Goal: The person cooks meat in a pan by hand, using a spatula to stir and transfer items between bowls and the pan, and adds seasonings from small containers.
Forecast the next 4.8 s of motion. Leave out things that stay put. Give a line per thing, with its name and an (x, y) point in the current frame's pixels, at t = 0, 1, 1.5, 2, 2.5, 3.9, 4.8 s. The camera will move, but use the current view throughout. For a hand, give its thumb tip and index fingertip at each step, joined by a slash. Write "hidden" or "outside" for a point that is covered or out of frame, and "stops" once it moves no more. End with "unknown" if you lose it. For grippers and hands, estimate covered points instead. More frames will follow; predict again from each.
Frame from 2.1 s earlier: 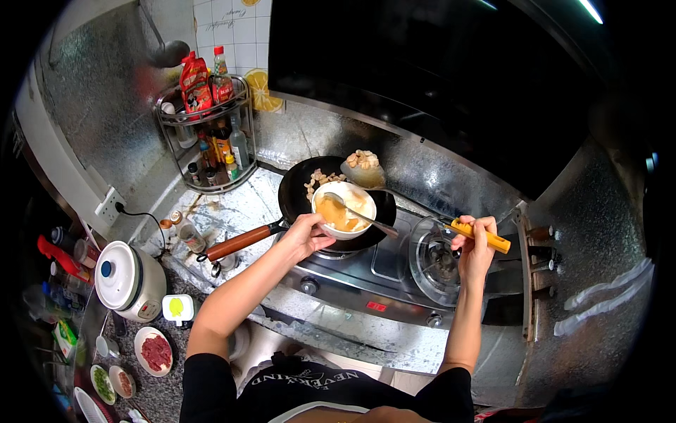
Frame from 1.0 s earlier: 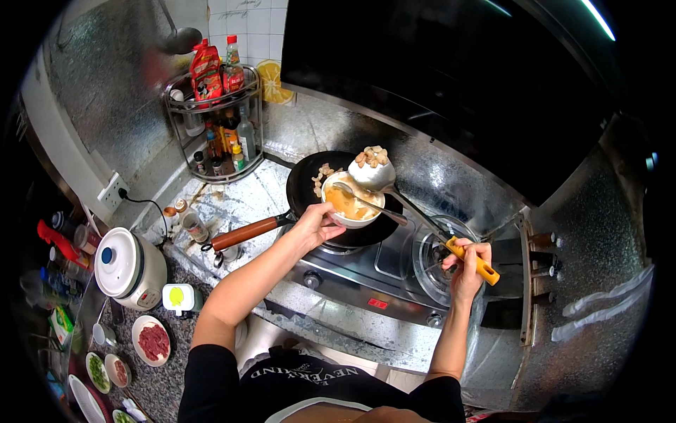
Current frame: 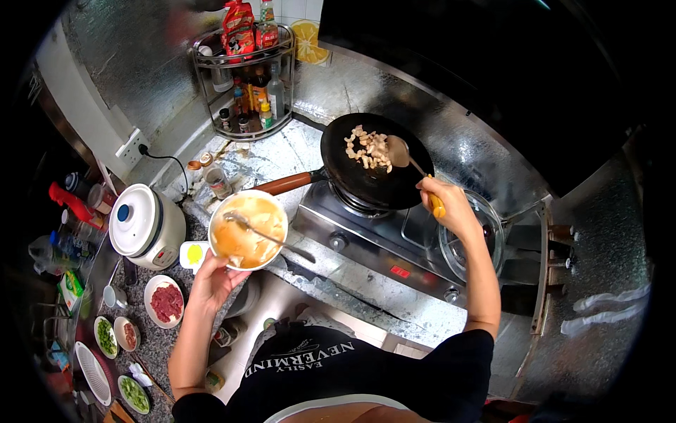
yellow-handled metal spatula: (419, 170) (408, 199) (438, 190) (457, 182) (451, 183) (379, 181) (421, 146)
white bowl of orange sauce: (248, 229) (249, 236) (328, 201) (373, 170) (375, 163) (148, 355) (157, 365)
metal spoon: (268, 237) (269, 247) (348, 213) (393, 177) (394, 170) (157, 349) (158, 357)
left hand: (226, 259)/(227, 240) (225, 267)/(228, 247) (295, 222)/(293, 208) (350, 183)/(345, 177) (353, 176)/(345, 171) (173, 372)/(170, 362) (172, 378)/(172, 371)
right hand: (431, 195)/(431, 191) (446, 207)/(443, 210) (483, 207)/(479, 210) (517, 207)/(513, 211) (511, 216)/(506, 220) (399, 188)/(386, 181) (449, 120)/(448, 124)

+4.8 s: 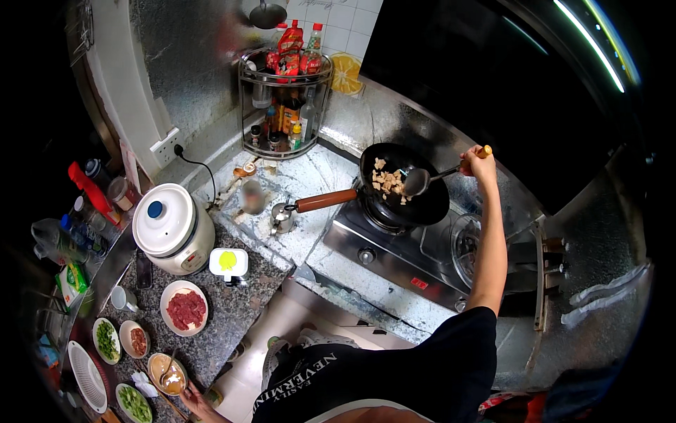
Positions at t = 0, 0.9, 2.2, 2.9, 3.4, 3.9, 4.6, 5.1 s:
yellow-handled metal spatula: (446, 173) (431, 220) hidden (421, 226) (421, 226) (418, 219) (488, 188) (460, 189)
small white bowl for marinated meat: (134, 339) (134, 339) (134, 339) (137, 337) (119, 332) (226, 269) (380, 180) (393, 173)
left hand: (179, 389)/(178, 382) (245, 335)/(250, 336) (177, 417)/(182, 415) (144, 355)/(143, 349) (120, 347)/(123, 337) (218, 297)/(213, 271) (365, 193)/(355, 182) (392, 185)/(374, 172)
right hand: (469, 153)/(467, 156) (452, 254)/(443, 242) (287, 335)/(281, 331) (294, 394)/(289, 390) (414, 308)/(406, 297) (430, 241)/(421, 235) (534, 233)/(531, 231) (492, 224)/(490, 226)

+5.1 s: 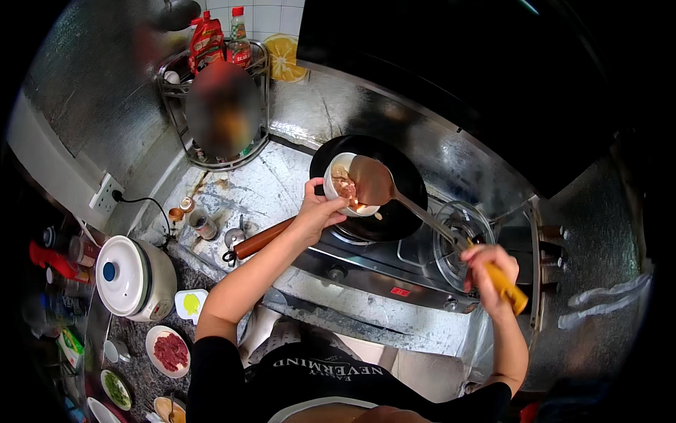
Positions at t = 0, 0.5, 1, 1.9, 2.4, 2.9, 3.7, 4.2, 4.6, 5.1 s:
yellow-handled metal spatula: (435, 224) (428, 220) (426, 227) (422, 235) (450, 227) (464, 224) (405, 250) (436, 221) (397, 261) (392, 298)
small white bowl for marinated meat: (349, 184) (352, 175) (352, 176) (325, 183) (325, 187) (329, 183) (352, 178) (320, 179) (253, 260) (137, 389)
left hand: (347, 202)/(326, 183) (356, 195)/(329, 173) (353, 195)/(327, 174) (305, 209)/(288, 179) (314, 212)/(291, 185) (320, 208)/(297, 182) (354, 198)/(326, 177) (315, 198)/(293, 182) (251, 288)/(234, 254) (152, 384)/(140, 368)
right hand: (478, 261)/(476, 263) (481, 235)/(476, 232) (473, 242)/(471, 238) (438, 269)/(439, 269) (459, 265)/(459, 266) (478, 268)/(475, 271) (410, 307)/(408, 297) (444, 242)/(442, 241) (403, 261)/(398, 256) (393, 285)/(387, 268)

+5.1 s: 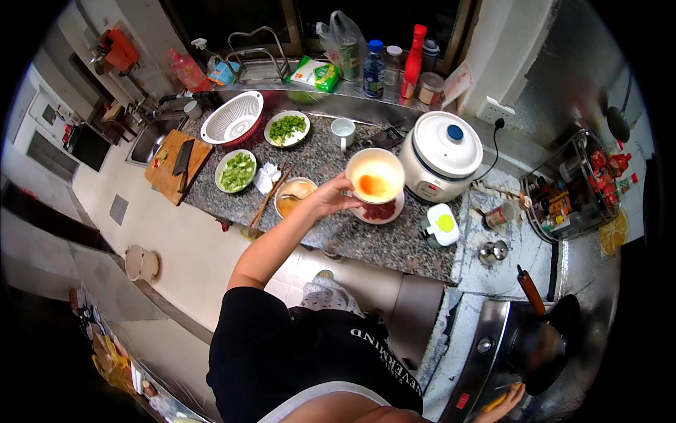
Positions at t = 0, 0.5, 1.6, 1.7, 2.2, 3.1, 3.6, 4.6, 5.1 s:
yellow-handled metal spatula: (505, 396) (510, 394) (528, 393) (528, 391) (542, 384) (538, 398) (538, 393) (544, 376) (548, 370)
small white bowl for marinated meat: (375, 176) (311, 159) (317, 163) stops
left hand: (355, 186)/(361, 169) (303, 169)/(306, 163) (276, 142)/(279, 143) (314, 153)/(317, 151) (511, 294)/(531, 284) (516, 289)/(530, 281) (517, 288)/(530, 280) (518, 295)/(532, 286) (518, 296)/(532, 288)
right hand: (510, 392)/(522, 382) (502, 396)/(513, 394) outside/(522, 421) (510, 413)/(520, 410) (516, 421)/(528, 413) outside/(535, 420) outside/(532, 416) (521, 412)/(535, 403) (525, 405)/(537, 400)

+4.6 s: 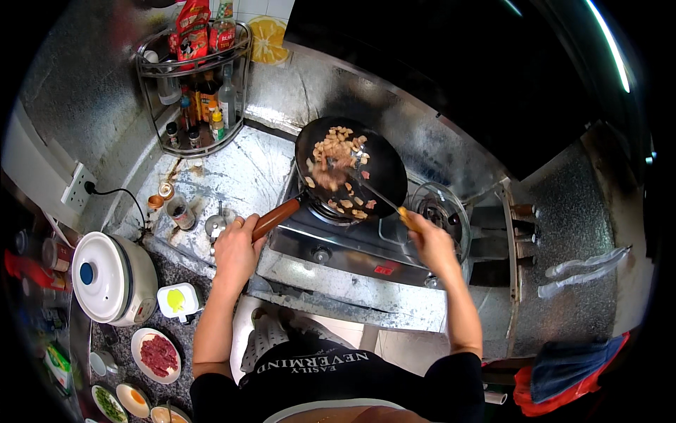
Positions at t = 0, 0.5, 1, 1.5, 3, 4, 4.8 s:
yellow-handled metal spatula: (383, 199) (378, 191) (396, 175) (394, 191) (395, 188) (399, 192) (411, 202)
right hand: (419, 232)/(415, 214) (412, 226)/(412, 210) (425, 210)/(424, 194) (436, 225)/(431, 209) (438, 219)/(429, 197) (453, 220)/(440, 195) (466, 221)/(453, 200)

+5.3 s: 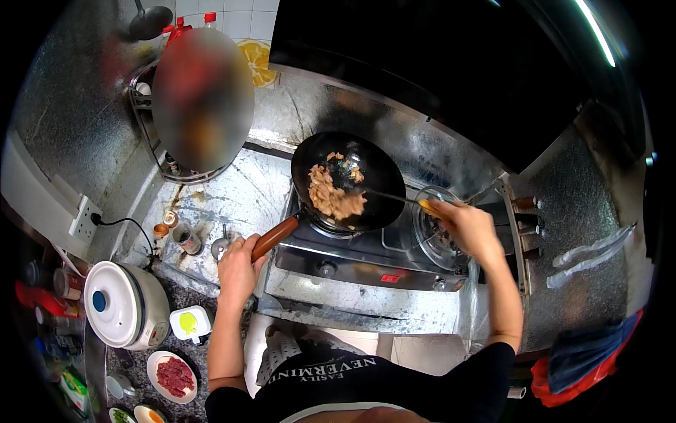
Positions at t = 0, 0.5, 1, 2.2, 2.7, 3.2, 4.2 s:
yellow-handled metal spatula: (399, 198) (379, 174) (393, 186) (393, 208) (401, 195) (380, 170) (381, 207)
left hand: (262, 259)/(255, 239) (264, 259)/(257, 239) (264, 261)/(258, 239) (266, 261)/(258, 240) (263, 261)/(256, 241) (265, 260)/(258, 239) (232, 335)/(231, 336)
right hand: (444, 221)/(435, 201) (417, 203)/(410, 186) (439, 199)/(433, 189) (448, 223)/(435, 204) (460, 219)/(449, 199) (422, 195)/(414, 179) (424, 246)/(418, 226)

